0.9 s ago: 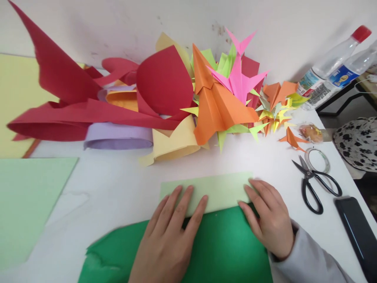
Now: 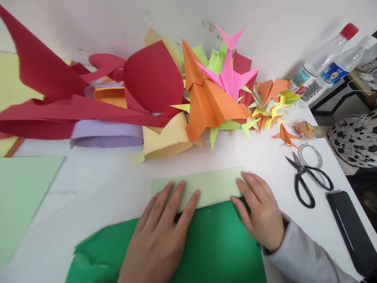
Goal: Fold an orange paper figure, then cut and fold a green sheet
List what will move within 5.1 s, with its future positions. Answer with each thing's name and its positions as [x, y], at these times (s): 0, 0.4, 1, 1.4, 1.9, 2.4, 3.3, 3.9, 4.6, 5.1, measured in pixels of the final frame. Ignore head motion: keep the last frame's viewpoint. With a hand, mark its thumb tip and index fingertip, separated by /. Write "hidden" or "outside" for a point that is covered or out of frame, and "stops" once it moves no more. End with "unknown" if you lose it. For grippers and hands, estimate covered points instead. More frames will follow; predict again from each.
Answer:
folded light green paper: [199, 189] [199, 190] [200, 190] [199, 189] [201, 191] [207, 190] [208, 189] [207, 190] [212, 191] [210, 191]
left hand: [178, 217]/[198, 194] [178, 218]/[197, 195] [178, 218]/[199, 195] [178, 218]/[198, 195] [179, 216]/[198, 195] [187, 217]/[199, 193] [191, 216]/[198, 196] [189, 213]/[185, 196] [181, 214]/[178, 200] [181, 215]/[179, 200]

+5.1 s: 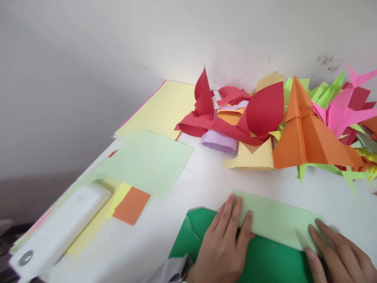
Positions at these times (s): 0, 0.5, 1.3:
folded light green paper: [277, 221] [273, 219] [270, 217]
left hand: [250, 230]/[251, 214] [258, 241]/[251, 213] [266, 274]/[272, 228]

